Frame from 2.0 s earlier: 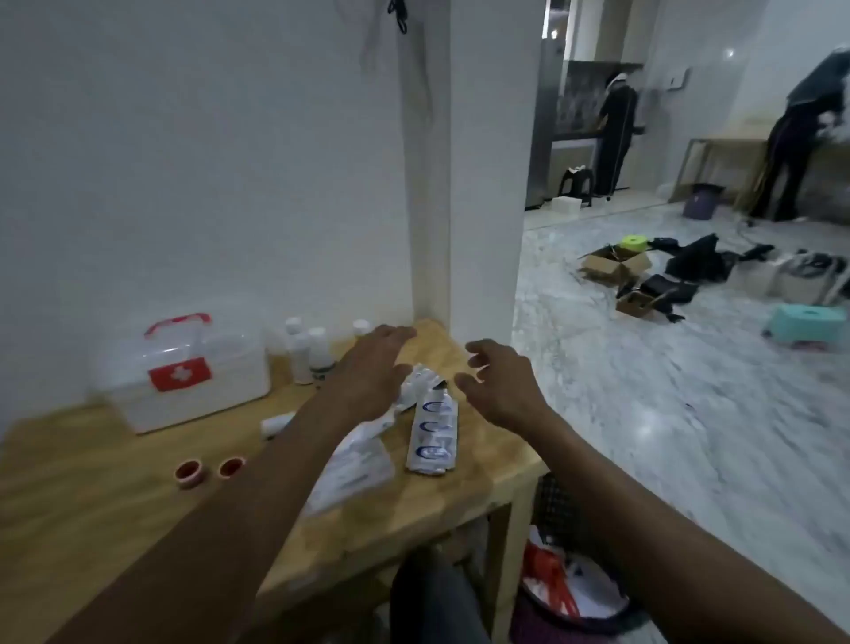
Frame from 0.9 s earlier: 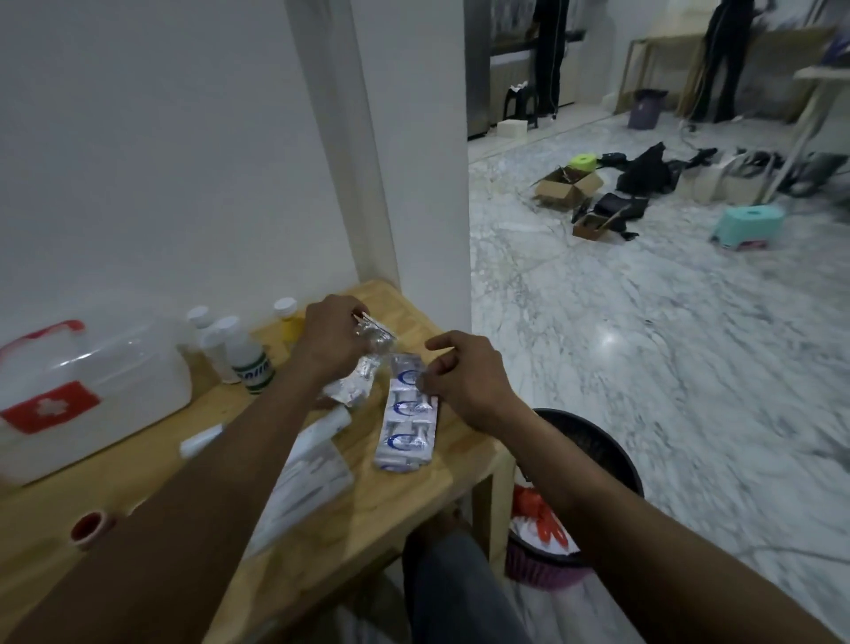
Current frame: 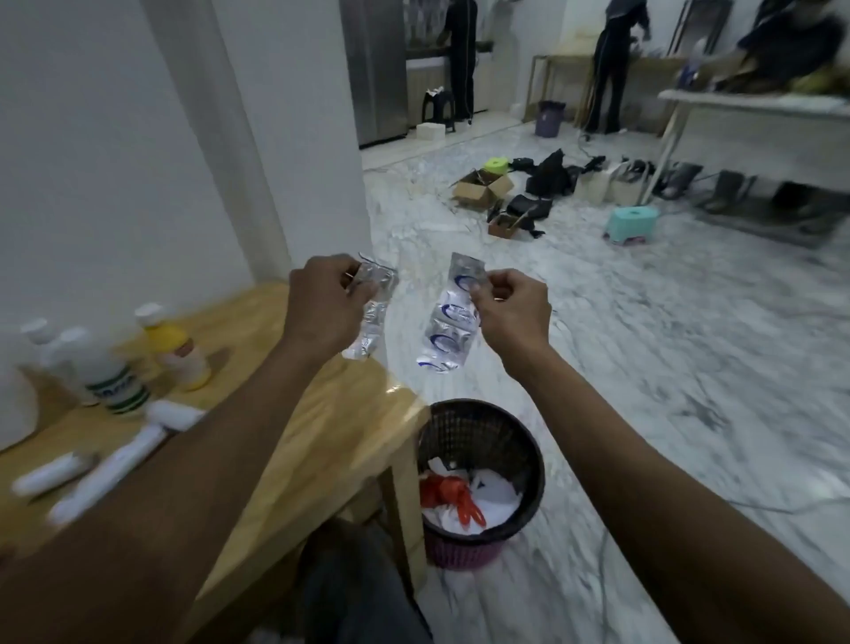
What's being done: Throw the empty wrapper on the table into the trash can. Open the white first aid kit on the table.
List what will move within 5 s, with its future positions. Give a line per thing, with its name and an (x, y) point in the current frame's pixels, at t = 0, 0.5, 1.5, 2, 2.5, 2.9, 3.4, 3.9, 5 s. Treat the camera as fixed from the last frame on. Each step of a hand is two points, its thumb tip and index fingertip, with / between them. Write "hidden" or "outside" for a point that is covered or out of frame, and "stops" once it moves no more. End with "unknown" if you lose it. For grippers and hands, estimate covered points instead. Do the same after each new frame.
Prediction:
crumpled silver foil wrapper: (371, 305) (501, 390) hidden hidden hidden hidden hidden hidden hidden
silver wrapper with blue print: (453, 315) (521, 423) (482, 510) stops
white first aid kit with red latch: (13, 405) (13, 405) (13, 405) (13, 405) (13, 405) (13, 405) (13, 405) outside outside
left hand: (375, 280)/(368, 284) (482, 390)/(493, 400) (497, 388)/(475, 367) (423, 299)/(388, 265) outside outside outside outside outside
right hand: (474, 278)/(476, 283) (544, 381)/(543, 385) (531, 386)/(538, 379) (446, 276)/(454, 254) (103, 370)/(108, 331) outside outside outside outside

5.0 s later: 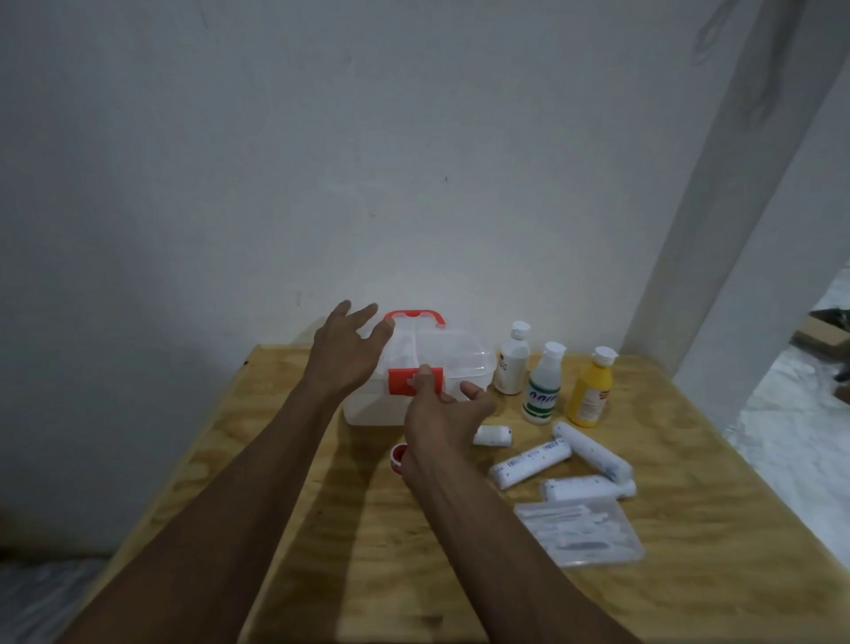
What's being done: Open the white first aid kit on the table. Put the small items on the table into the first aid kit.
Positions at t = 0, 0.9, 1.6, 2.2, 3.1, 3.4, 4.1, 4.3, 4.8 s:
flat clear plastic case: (580, 531) (580, 531) (580, 531) (580, 531) (580, 531) (580, 531) (518, 469) (484, 361) (444, 359)
left hand: (387, 316)/(372, 301) (384, 317)/(371, 302) (370, 303)/(340, 297) (413, 345)/(387, 318) (411, 347)/(390, 326) stops
right hand: (426, 370)/(466, 383) (414, 371)/(418, 360) (424, 235)/(428, 225) (425, 202)/(435, 188) (469, 279)/(467, 267) (520, 494)/(495, 454) (500, 485)/(487, 419) (455, 343)/(466, 285) (428, 339)/(454, 307)

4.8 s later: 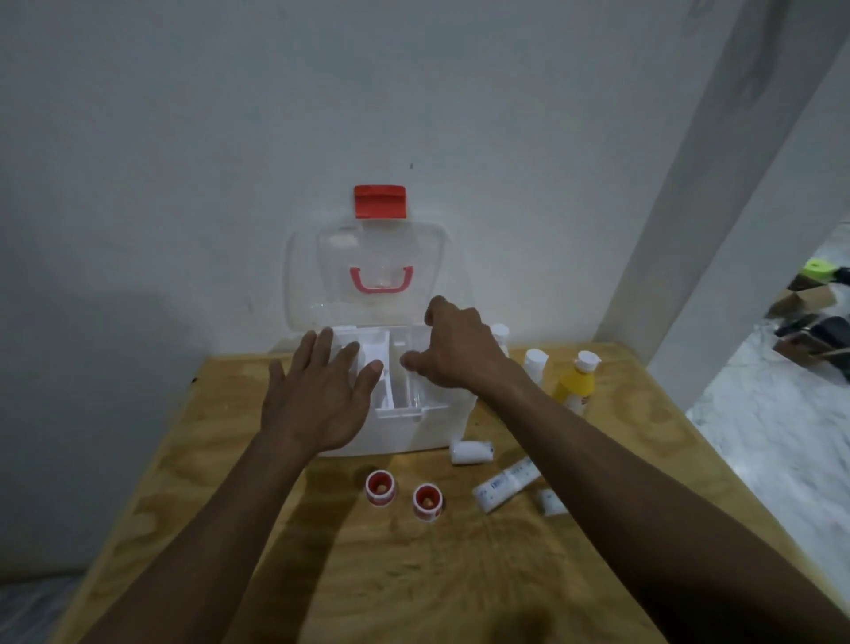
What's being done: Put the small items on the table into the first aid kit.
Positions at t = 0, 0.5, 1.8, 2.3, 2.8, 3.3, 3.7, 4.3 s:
red and white tape roll: (380, 487) (380, 487) (380, 487) (380, 487) (380, 487) (382, 487) (382, 493) (314, 385)
red and white tape roll: (428, 501) (428, 501) (428, 501) (428, 501) (428, 501) (425, 500) (421, 502) (372, 356)
left hand: (377, 364)/(356, 338) (376, 367)/(357, 336) (374, 371)/(358, 336) (374, 367)/(357, 336) (362, 361)/(344, 335) (388, 507)/(386, 483) (387, 508)/(387, 491) (318, 394)/(314, 388)
right hand: (399, 354)/(426, 315) (405, 395)/(414, 366) (387, 325)/(391, 354) (388, 327)/(388, 359) (421, 333)/(416, 334) (421, 513)/(422, 506) (423, 509)/(426, 513) (371, 359)/(372, 361)

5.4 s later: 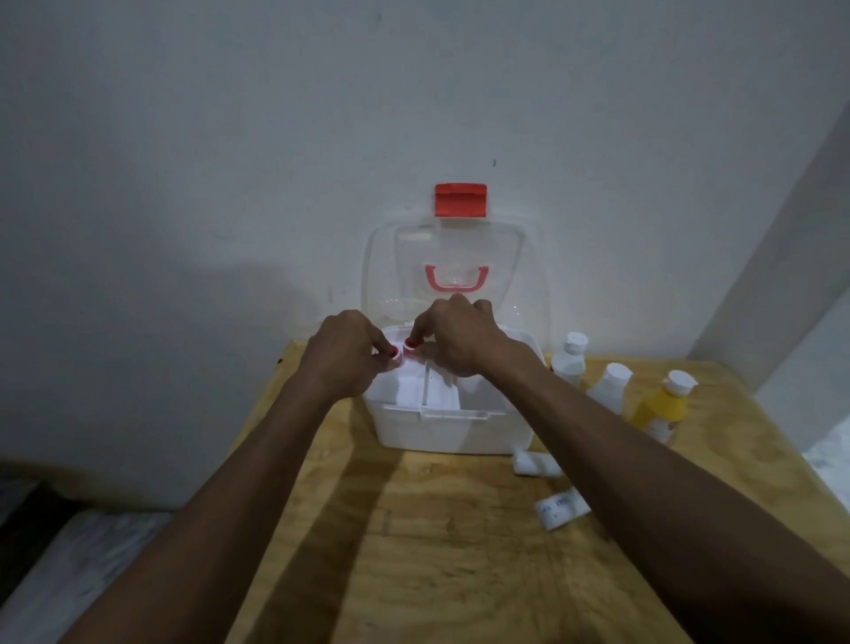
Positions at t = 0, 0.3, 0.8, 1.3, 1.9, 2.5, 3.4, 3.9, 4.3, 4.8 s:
short white gauze roll: (535, 463) (535, 463) (535, 463) (543, 472) (463, 456) (398, 367) (404, 383) (396, 386) stops
long wrapped bandage roll: (563, 507) (563, 507) (563, 507) (582, 515) (556, 469) (454, 356) (437, 375) stops
long wrapped bandage roll: (685, 569) (685, 569) (685, 569) (685, 569) (685, 569) (685, 569) (685, 569) (685, 569) (733, 561) (674, 563)
long wrapped bandage roll: (679, 479) (679, 479) (679, 479) (679, 479) (679, 479) (679, 479) (679, 479) (679, 479) (663, 473) (674, 483)
left hand: (397, 357)/(395, 342) (399, 354)/(393, 335) (506, 445)/(499, 419) (549, 484)/(543, 494) (465, 478)/(465, 447) (394, 378)/(392, 354) (404, 382)/(403, 357) (574, 496)/(566, 467) (687, 541)/(680, 547) (623, 551)/(645, 511)
right hand: (411, 341)/(408, 331) (428, 341)/(420, 328) (577, 427)/(565, 415) (591, 515)/(575, 494) (555, 478)/(543, 448) (445, 354)/(466, 330) (447, 358)/(445, 336) (668, 441)/(653, 434) (679, 480)/(671, 470) (675, 488)/(670, 461)

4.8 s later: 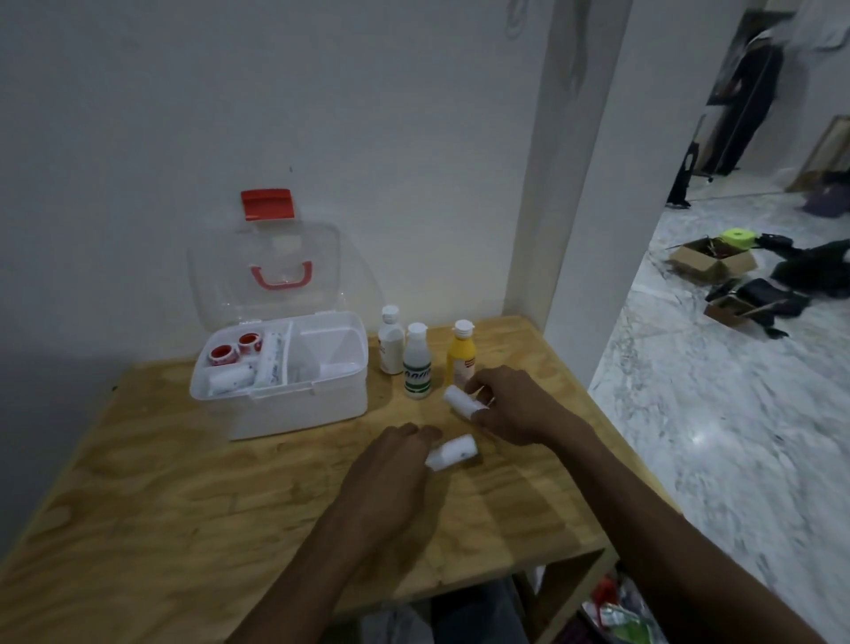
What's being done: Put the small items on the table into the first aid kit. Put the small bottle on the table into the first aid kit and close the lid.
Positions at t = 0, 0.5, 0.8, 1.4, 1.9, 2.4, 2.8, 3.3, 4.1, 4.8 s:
long wrapped bandage roll: (450, 454) (268, 368) (268, 328) (294, 362) hidden hidden hidden (297, 374) stops
long wrapped bandage roll: (467, 404) (369, 353) (327, 318) (328, 355) (321, 369) stops
white bottle with green label: (417, 360) (417, 360) (417, 360) (417, 360) (417, 360) (417, 360) (417, 360) (422, 338) (418, 365) (297, 316)
yellow bottle with white cap: (461, 353) (461, 353) (461, 353) (461, 353) (461, 353) (461, 353) (461, 353) (462, 354) (469, 351) (330, 319)
left hand: (427, 462)/(443, 428) (302, 378)/(283, 322) (291, 313)/(279, 284) (303, 362)/(307, 345) (286, 359)/(305, 350) (285, 358)/(304, 349) (321, 330)/(321, 304) (431, 350)/(424, 311) (419, 336)/(416, 334) (295, 294)/(296, 283)
right hand: (465, 406)/(467, 389) (369, 352)/(360, 296) (327, 309)/(325, 281) (335, 361)/(317, 340) (340, 367)/(311, 335) (341, 365)/(312, 333) (403, 300)/(384, 282) (458, 343)/(464, 310) (467, 331)/(472, 319) (326, 304)/(332, 292)

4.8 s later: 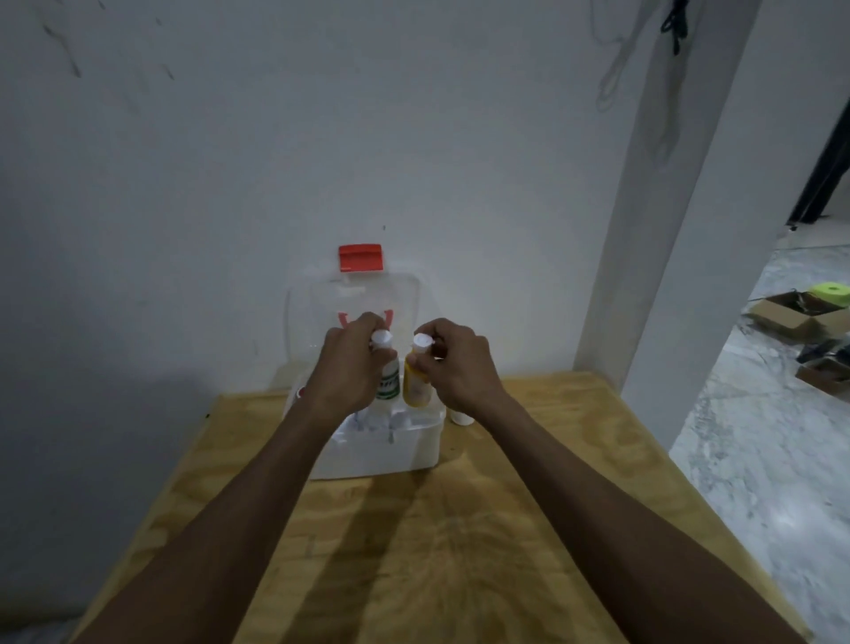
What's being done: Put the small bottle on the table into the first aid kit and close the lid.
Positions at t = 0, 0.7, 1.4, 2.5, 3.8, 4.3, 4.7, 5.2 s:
white bottle with green label: (385, 367) (395, 390) (393, 396) (386, 393) stops
yellow bottle with white cap: (418, 372) (417, 397) stops
small white bottle: hidden hidden hidden (461, 363) (404, 377) (400, 372) stops
left hand: (385, 345)/(386, 335) (398, 376)/(396, 362) (397, 394)/(394, 367) (341, 398)/(338, 385) (341, 404)/(338, 387) (338, 403)/(339, 384) (340, 404)/(338, 384) (327, 380)/(297, 340)
right hand: (412, 356)/(418, 345) (416, 391)/(416, 378) (426, 385)/(421, 372) (464, 334)/(468, 321) (395, 371)/(398, 352) (376, 269)/(388, 252) (366, 251)/(384, 245) (372, 281)/(373, 284)

